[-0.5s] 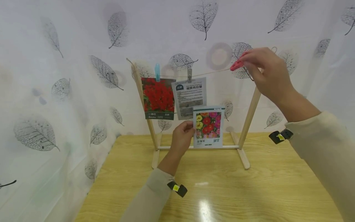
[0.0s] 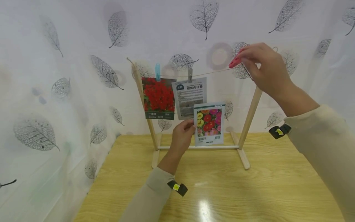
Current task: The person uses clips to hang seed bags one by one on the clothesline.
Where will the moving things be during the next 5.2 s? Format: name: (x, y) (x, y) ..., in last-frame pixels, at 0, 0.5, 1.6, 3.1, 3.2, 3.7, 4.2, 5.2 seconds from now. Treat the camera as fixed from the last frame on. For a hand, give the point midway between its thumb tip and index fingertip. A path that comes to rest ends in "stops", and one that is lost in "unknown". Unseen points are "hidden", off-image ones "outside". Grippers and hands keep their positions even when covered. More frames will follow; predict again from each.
white seed packet with multicolored flowers: (209, 125) (210, 121) (214, 119) (218, 113) (219, 113) (222, 111) (225, 106) (226, 103)
red clothespin: (236, 63) (233, 62) (231, 66) (231, 72) (231, 72) stops
left hand: (196, 123) (197, 121) (200, 118) (204, 113) (204, 113) (208, 111) (209, 107) (210, 103)
right hand: (241, 58) (238, 57) (236, 59) (234, 65) (235, 65) (235, 66) stops

